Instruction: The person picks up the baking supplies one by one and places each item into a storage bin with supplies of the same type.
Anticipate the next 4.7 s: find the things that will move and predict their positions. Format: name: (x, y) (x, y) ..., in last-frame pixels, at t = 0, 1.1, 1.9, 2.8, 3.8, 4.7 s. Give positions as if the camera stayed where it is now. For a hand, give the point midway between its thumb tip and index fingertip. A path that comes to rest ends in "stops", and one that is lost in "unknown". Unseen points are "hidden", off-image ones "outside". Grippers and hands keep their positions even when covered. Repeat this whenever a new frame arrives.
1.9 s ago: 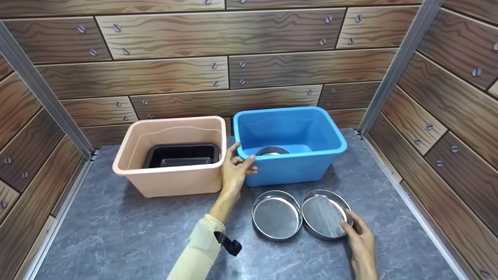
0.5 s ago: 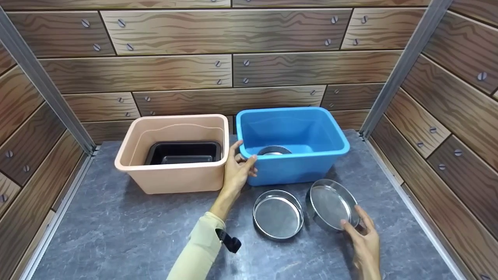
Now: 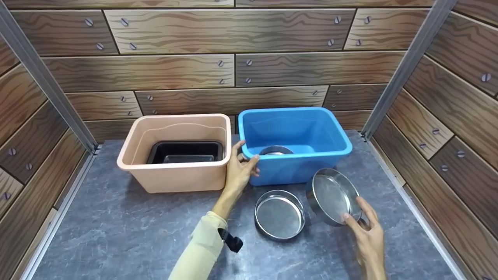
round steel flour sieve: (335, 197) (318, 163) (312, 141) (303, 132) (295, 133) (291, 139)
right hand: (355, 206) (342, 172) (333, 152) (321, 141) (312, 138) (305, 143)

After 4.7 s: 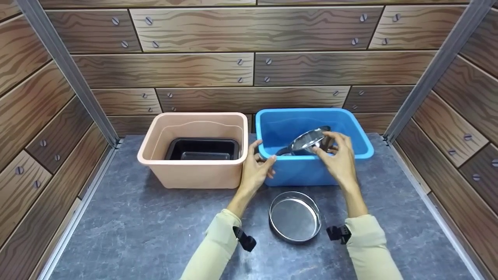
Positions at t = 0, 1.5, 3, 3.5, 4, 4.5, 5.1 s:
round steel flour sieve: (310, 141) (299, 151) stops
right hand: (324, 145) (334, 149) (347, 169) (346, 178) (341, 188) (334, 195) (328, 202)

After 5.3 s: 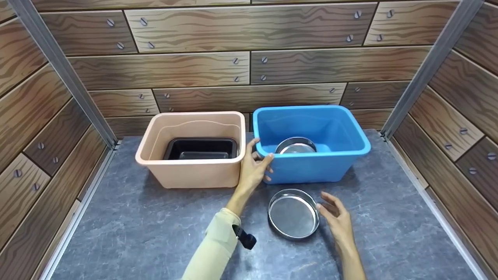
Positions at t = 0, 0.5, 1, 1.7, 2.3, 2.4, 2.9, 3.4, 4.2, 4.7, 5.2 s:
round steel flour sieve: (293, 214) (294, 214) (293, 214) (292, 214) (297, 212) (297, 213) (295, 216) (298, 223) (297, 213) (298, 208) (301, 201)
right hand: (325, 201) (321, 205) (318, 210) (319, 213) (327, 211) (329, 209) (322, 216) (325, 213) (323, 204) (326, 200) (330, 194)

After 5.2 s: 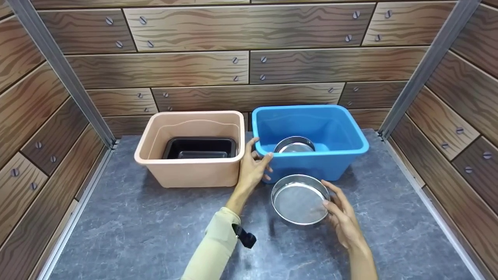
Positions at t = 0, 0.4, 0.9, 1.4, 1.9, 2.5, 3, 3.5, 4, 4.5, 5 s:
round steel flour sieve: (300, 200) (302, 193) (304, 183) (309, 168) (322, 150) (316, 136) (317, 133) (315, 132) (313, 133) stops
right hand: (328, 193) (332, 187) (335, 180) (340, 169) (353, 152) (345, 139) (343, 138) (339, 134) (335, 132) (331, 131) (325, 134)

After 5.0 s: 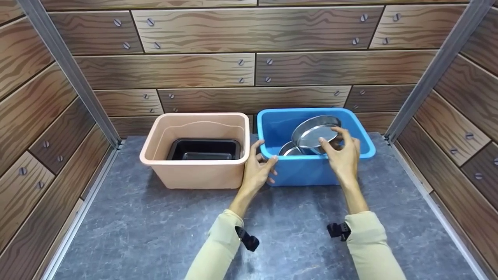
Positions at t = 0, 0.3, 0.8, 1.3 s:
round steel flour sieve: (316, 135) (316, 134) (298, 149) (298, 149)

